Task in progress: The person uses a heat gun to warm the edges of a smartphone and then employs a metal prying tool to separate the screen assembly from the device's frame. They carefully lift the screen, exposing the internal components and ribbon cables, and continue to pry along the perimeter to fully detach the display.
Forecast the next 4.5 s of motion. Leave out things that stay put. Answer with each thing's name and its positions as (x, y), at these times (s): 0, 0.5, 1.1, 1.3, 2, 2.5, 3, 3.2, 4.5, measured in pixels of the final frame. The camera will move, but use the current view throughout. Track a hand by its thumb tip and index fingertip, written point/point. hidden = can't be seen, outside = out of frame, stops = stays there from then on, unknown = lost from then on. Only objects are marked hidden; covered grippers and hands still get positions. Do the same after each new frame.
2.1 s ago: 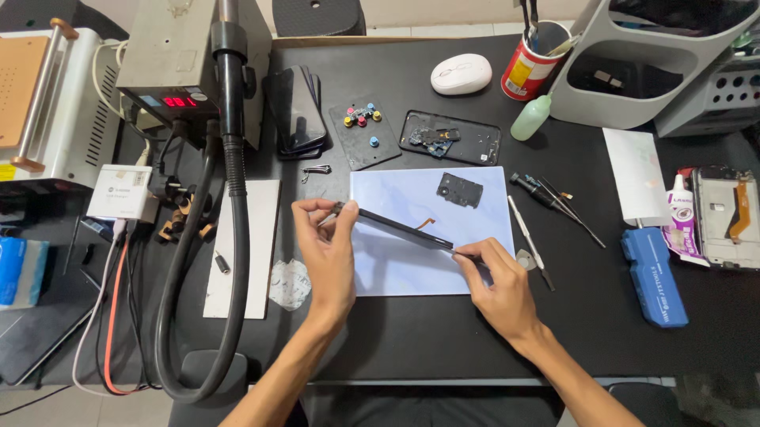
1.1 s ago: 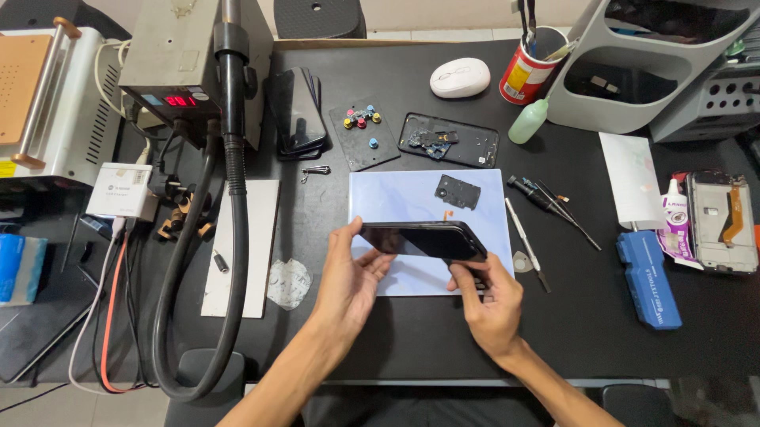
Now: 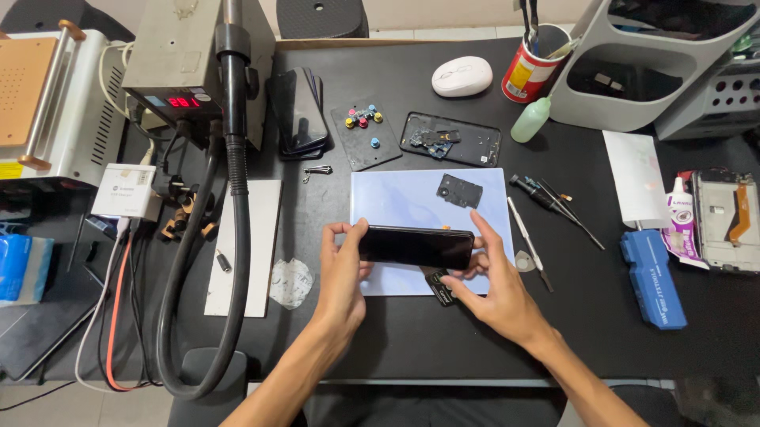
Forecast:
black heat gun with hose: (233, 76) (233, 76) (233, 76) (233, 76) (233, 76) (233, 76) (217, 64) (254, 48) (362, 178)
left hand: (362, 225)/(355, 232) (392, 243)/(371, 209) (381, 269)/(369, 215) (381, 267)/(369, 214) (381, 267)/(370, 214) (378, 230)/(351, 189) (195, 108)/(193, 77) (227, 97)/(225, 59) (334, 148)/(346, 134)
right hand: (445, 283)/(473, 212) (456, 285)/(464, 221) (447, 279)/(443, 219) (447, 276)/(443, 215) (448, 278)/(448, 217) (443, 278)/(444, 222) stops

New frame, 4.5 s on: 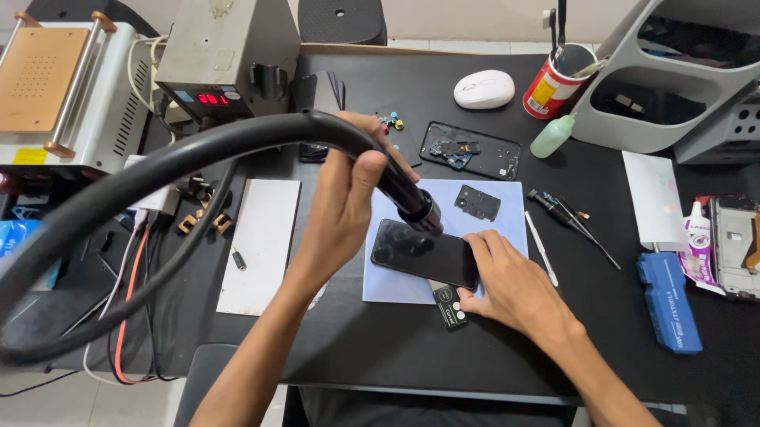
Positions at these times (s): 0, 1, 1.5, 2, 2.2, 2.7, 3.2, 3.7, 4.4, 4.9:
black heat gun with hose: (395, 184) (407, 193) (379, 179) (375, 183) (377, 183) (403, 203) (422, 212) (422, 214) (219, 77) (247, 77)
left hand: (376, 153)/(383, 139) (425, 179)/(413, 159) (393, 158)/(383, 152) (391, 160)/(379, 160) (391, 162)/(383, 158) (421, 177)/(416, 165) (441, 195)/(433, 186) (443, 198)/(438, 183) (142, 115)/(158, 99) (214, 121)/(215, 102)

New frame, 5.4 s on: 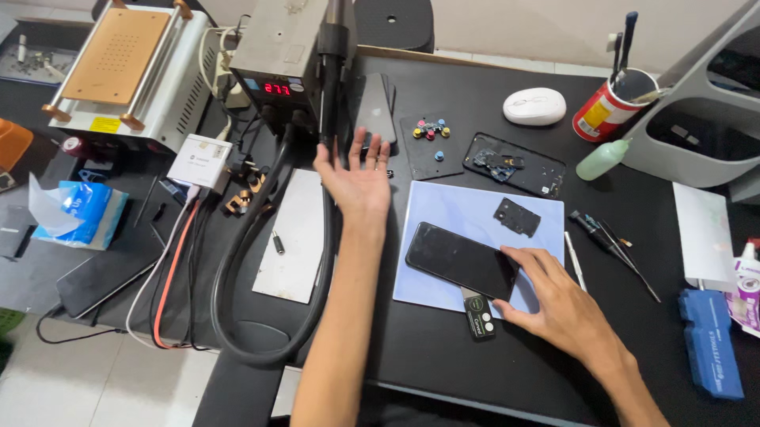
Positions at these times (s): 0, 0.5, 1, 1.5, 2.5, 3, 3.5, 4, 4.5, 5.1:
black smartphone: (463, 261) (471, 261) (487, 261) (514, 247) (472, 249) (466, 254) (465, 251) (463, 250) (459, 248) (472, 250)
metal pry tool with black handle: (476, 308) (476, 308) (476, 308) (510, 309) (489, 285) (486, 285) (478, 287) (472, 292) (500, 284) (541, 272)
left hand: (319, 146)/(340, 131) (334, 154)/(377, 142) (514, 303)/(543, 224) (518, 284)/(529, 211) (491, 267)/(480, 231) (485, 272)/(475, 236) (482, 272)/(473, 238) (482, 272)/(474, 236) (476, 269)/(467, 234) (482, 286)/(475, 248)
right hand: (499, 308)/(503, 245) (510, 305)/(516, 243) (524, 309)/(554, 246) (533, 290)/(552, 207) (491, 304)/(501, 301) (485, 297)/(497, 303) (478, 304)/(489, 301) (473, 308)/(483, 298) (473, 314)/(480, 304) (550, 294)/(548, 300)

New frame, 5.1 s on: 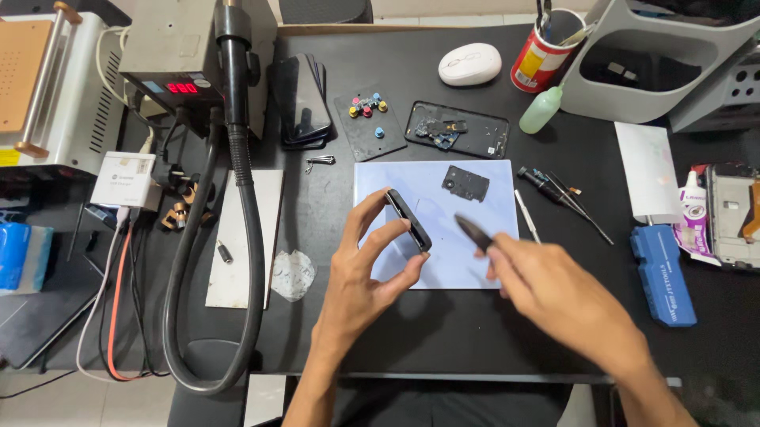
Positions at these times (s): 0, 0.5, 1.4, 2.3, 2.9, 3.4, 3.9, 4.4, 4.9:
black smartphone: (406, 227) (409, 231) (380, 226) (398, 240) (398, 240) (400, 237) (399, 235) (398, 234) (375, 236)
metal pry tool with black handle: (479, 236) (478, 206) (427, 247) (451, 273) (452, 280) (433, 275) (432, 266) (432, 260) (445, 263)
left hand: (423, 260)/(406, 224) (419, 265)/(406, 235) (372, 249)/(335, 205) (415, 275)/(380, 231) (415, 277)/(378, 233) (424, 270)/(388, 235) (424, 265)/(387, 227) (417, 260)/(415, 241) (402, 260)/(384, 234)
right hand: (490, 256)/(492, 262) (447, 240)/(451, 208) (403, 255)/(406, 237) (447, 278)/(444, 277) (443, 289)/(444, 285) (454, 318)/(444, 268) (453, 311)/(445, 255) (453, 298)/(441, 248) (456, 283)/(454, 261)

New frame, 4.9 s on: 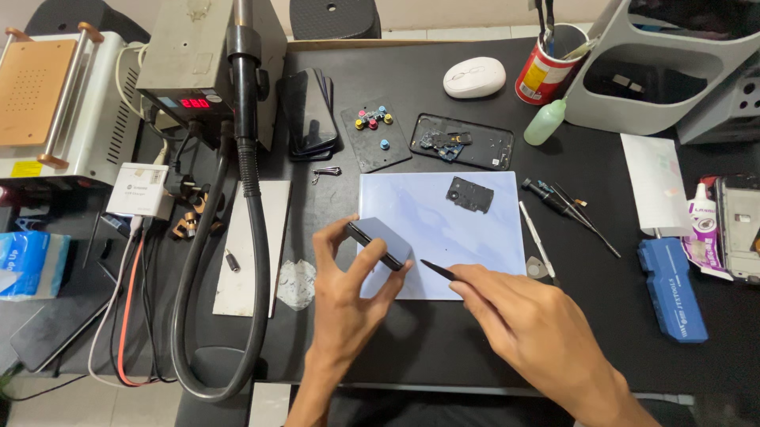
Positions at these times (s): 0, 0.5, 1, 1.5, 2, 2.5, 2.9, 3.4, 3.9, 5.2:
black smartphone: (379, 246) (379, 242) (381, 243) (389, 238) (389, 238) (388, 236) (389, 238) (399, 235) (416, 252) (425, 306)
metal pry tool with black handle: (448, 274) (429, 274) (427, 272) (430, 272) (429, 279) (427, 276) (428, 276) (442, 280) (552, 231) (557, 236)
left hand: (406, 269)/(387, 244) (408, 273)/(390, 237) (409, 272)/(391, 234) (413, 273)/(397, 234) (418, 269)/(400, 234) (418, 265)/(399, 230) (419, 264)/(398, 232) (429, 264)/(409, 228) (420, 259)/(395, 205) (444, 255)/(459, 245)
right hand: (459, 294)/(457, 272) (442, 291)/(440, 274) (438, 291)/(438, 279) (440, 290)/(440, 276) (437, 293)/(438, 280) (436, 291)/(441, 284) (436, 290)/(444, 284) (453, 299)/(461, 296) (552, 236)/(576, 191) (466, 291)/(433, 271)

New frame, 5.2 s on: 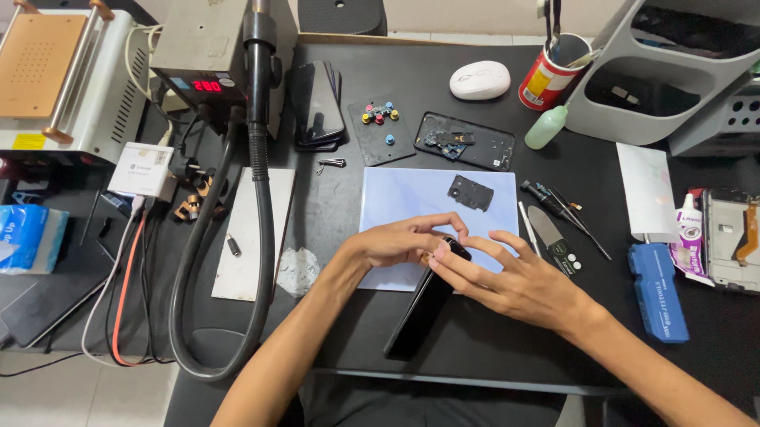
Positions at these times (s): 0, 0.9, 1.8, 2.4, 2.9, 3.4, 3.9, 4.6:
black smartphone: (425, 299) (401, 285) (419, 252) stops
black heat gun with hose: (259, 66) (259, 66) (259, 66) (253, 26) (309, 98) (358, 170) (371, 174) (366, 167)
left hand: (446, 250)/(461, 242) (436, 227)/(451, 237) (310, 126)/(289, 119) (264, 46)/(245, 11) (260, 94)/(281, 81) (351, 149)/(357, 135) (378, 164)/(381, 150) (376, 161)/(378, 155)
right hand: (466, 286)/(435, 264) (450, 272)/(423, 241) (446, 286)/(451, 228) (453, 284)/(452, 223) (447, 283)/(458, 230) (443, 288)/(458, 231) stops

